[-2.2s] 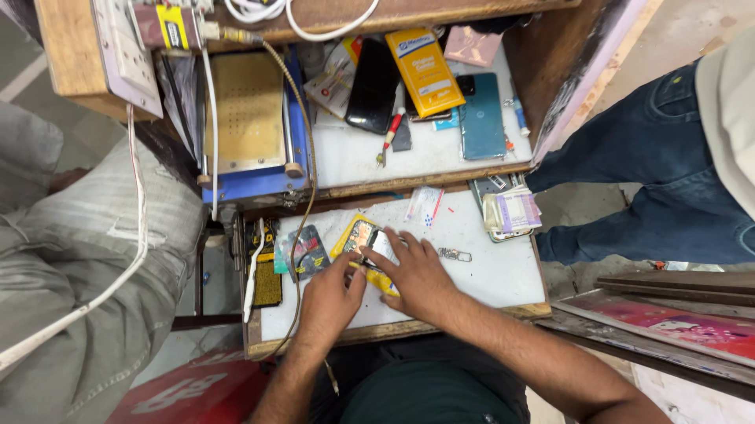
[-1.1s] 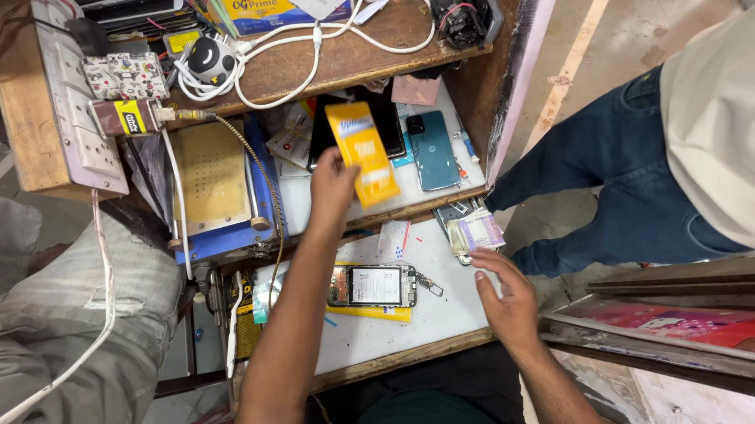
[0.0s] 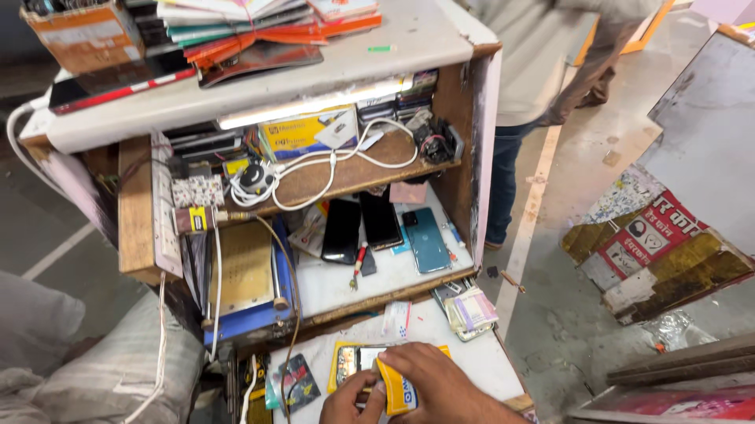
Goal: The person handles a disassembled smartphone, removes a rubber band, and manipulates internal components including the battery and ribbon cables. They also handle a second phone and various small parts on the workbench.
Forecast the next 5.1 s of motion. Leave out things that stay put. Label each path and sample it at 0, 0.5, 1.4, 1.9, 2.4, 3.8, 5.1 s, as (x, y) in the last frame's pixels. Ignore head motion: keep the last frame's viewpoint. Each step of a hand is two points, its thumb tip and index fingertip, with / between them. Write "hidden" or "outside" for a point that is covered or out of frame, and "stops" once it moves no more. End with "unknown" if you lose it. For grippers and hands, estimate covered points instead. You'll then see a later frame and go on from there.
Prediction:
yellow screen package: (398, 389) (376, 359) (402, 230) stops
black replacement screen: hidden hidden (374, 362) outside (333, 399) (333, 392) (333, 392)
folded banknotes: (471, 311) (471, 311) (471, 311) (471, 311) (471, 311) (423, 416) hidden
left hand: (381, 385)/(379, 369) (192, 297)/(192, 300) (287, 339)/(292, 328) (296, 423)/(304, 413) (290, 405)/(298, 397) (408, 422)/(404, 399) outside
right hand: (397, 419)/(384, 357) (387, 361)/(356, 345) (401, 306)/(384, 300) (435, 411)/(418, 400) (461, 345)/(455, 333) (436, 418)/(429, 410) outside

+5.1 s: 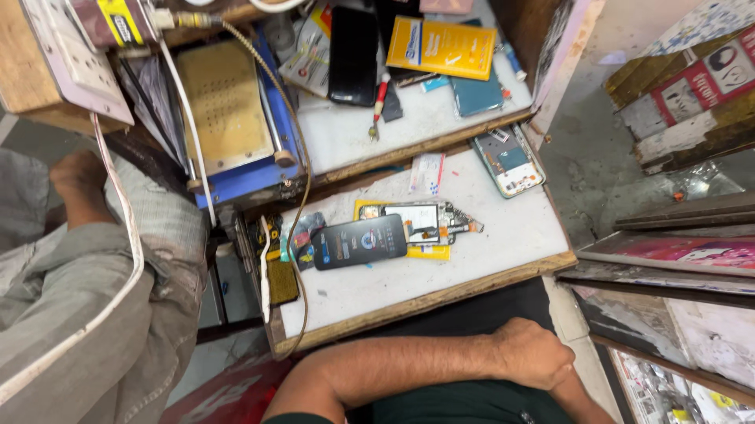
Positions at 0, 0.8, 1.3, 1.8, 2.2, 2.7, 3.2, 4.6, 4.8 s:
black replacement screen: (360, 241) (360, 241) (360, 241) (361, 243) (372, 260) (343, 299) (332, 291) (341, 268) (337, 269)
opened phone with exposed battery: (409, 221) (409, 221) (409, 221) (409, 221) (412, 209) (407, 224) (420, 218) (404, 236) (405, 237)
left hand: (562, 372)/(553, 366) (539, 371)/(538, 372) (387, 259)/(385, 244) (374, 270)/(374, 223) (380, 284)/(379, 229) (354, 324)/(322, 267) (348, 317)/(309, 262) (352, 297)/(348, 242) (365, 289)/(353, 241)
right hand: (542, 377)/(530, 343) (515, 323)/(503, 304) (525, 333)/(514, 322) (579, 349)/(568, 351) (443, 211)/(433, 188) (409, 233)/(397, 201) (421, 217)/(419, 172) (439, 228)/(432, 220) (442, 231)/(436, 222)

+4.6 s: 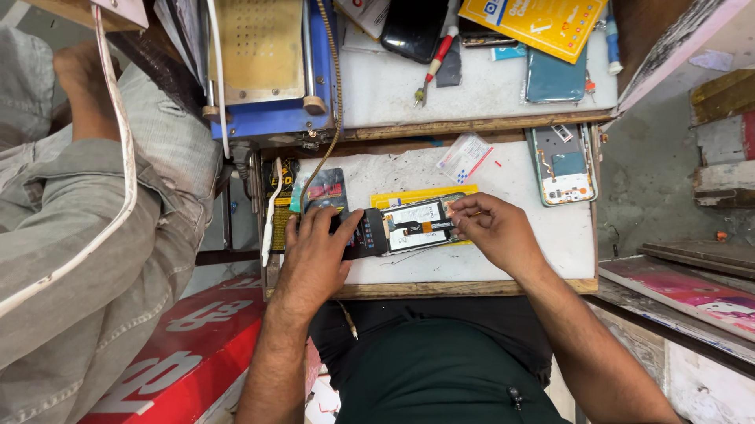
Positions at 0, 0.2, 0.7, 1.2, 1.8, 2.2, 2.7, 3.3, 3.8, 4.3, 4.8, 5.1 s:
left hand: (349, 265)/(358, 210) (364, 261)/(363, 211) (434, 238)/(445, 227) (426, 244)/(440, 229) (427, 243)/(447, 226) (420, 249)/(440, 230) (430, 242)/(443, 226) (430, 244)/(445, 227) (433, 244)/(445, 229) (439, 249)/(447, 224) (363, 266)/(363, 212) (358, 268)/(359, 219)
right hand: (457, 219)/(452, 208) (460, 222)/(456, 210) (471, 227)/(464, 215) (461, 258)/(455, 235) (459, 259)/(455, 243) (460, 260)/(456, 243) (459, 259)/(454, 243) (460, 259)/(455, 243) (459, 258)/(456, 242) (476, 253)/(474, 232) (501, 240)/(506, 213) (502, 240)/(507, 212)

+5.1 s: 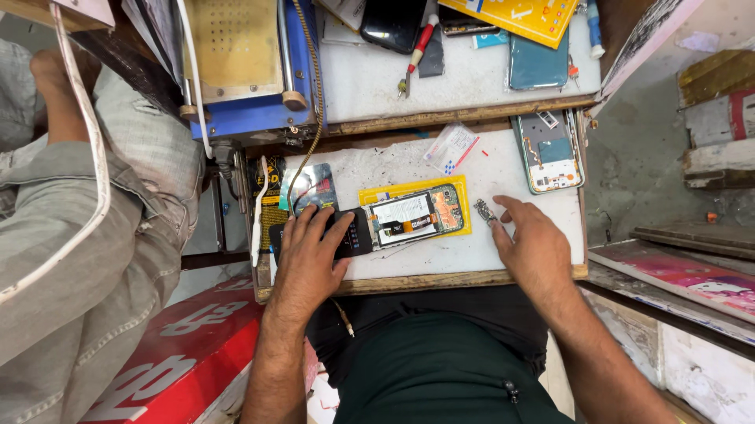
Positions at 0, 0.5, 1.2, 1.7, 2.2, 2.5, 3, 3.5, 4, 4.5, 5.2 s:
left hand: (349, 263)/(348, 214) (343, 253)/(348, 209) (334, 257)/(342, 214) (354, 255)/(353, 224) (367, 263)/(373, 238) (362, 261)/(370, 237) (357, 260)/(368, 237) (360, 259)/(369, 235) (369, 257)/(367, 235) stops
right hand: (492, 229)/(497, 200) (477, 221)/(468, 203) (399, 258)/(382, 234) (395, 255)/(377, 237) (408, 236)/(393, 224) (397, 229)/(389, 213) (390, 227)/(384, 211) (391, 226)/(386, 213) (402, 244)/(388, 226) (398, 241)/(381, 232) (396, 244)/(379, 235)

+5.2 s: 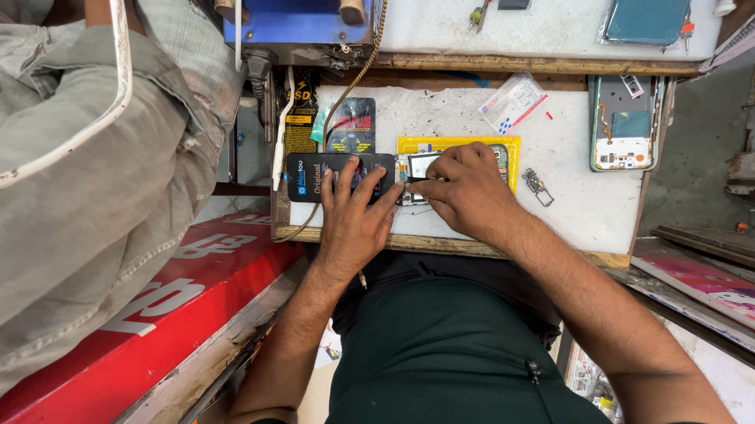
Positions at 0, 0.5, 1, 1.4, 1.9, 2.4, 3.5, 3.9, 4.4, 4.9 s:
black replacement screen: (341, 178) (340, 179) (340, 179) (339, 179) (340, 178) (340, 178) (340, 178) (341, 177) (354, 167) (358, 155)
opened phone with exposed battery: (452, 175) (452, 176) (452, 175) (452, 174) (452, 175) (453, 174) (453, 175) (452, 176) (466, 176) (471, 172)
left hand: (394, 210)/(401, 187) (391, 213)/(401, 191) (390, 219)/(401, 194) (389, 218)/(400, 192) (388, 222)/(399, 191) (390, 227)/(401, 193) (390, 212)/(400, 193) (383, 213)/(391, 166) (382, 202)/(404, 144) (386, 189)/(415, 133)
right hand: (428, 200)/(412, 189) (432, 202)/(411, 191) (433, 198)/(417, 188) (432, 199)/(415, 188) (429, 202)/(417, 190) (437, 196)/(424, 188) (440, 193)/(428, 183) (509, 196)/(509, 153) (498, 209)/(502, 154) (504, 228)/(504, 201)

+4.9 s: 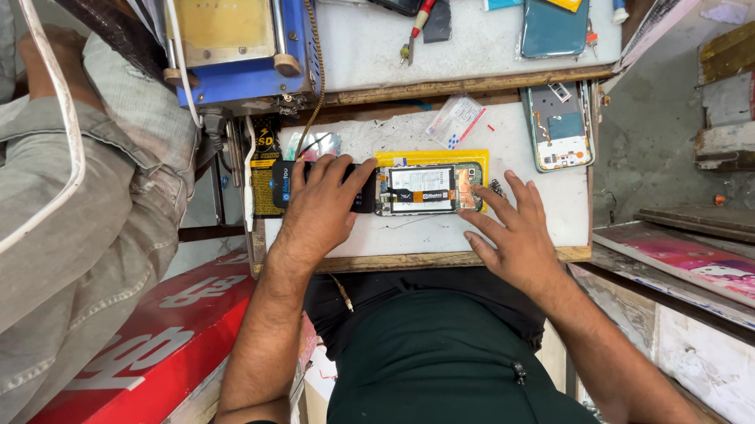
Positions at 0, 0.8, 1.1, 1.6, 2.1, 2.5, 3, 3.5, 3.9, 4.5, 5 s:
left hand: (353, 215)/(371, 160) (365, 262)/(365, 244) (376, 306)/(377, 290) (356, 302)/(368, 283) (350, 300)/(361, 284) (346, 302)/(360, 289) (350, 297)/(361, 289) (370, 282)/(373, 264) (363, 262)/(364, 246) (363, 258)/(364, 241) (362, 257)/(362, 240)

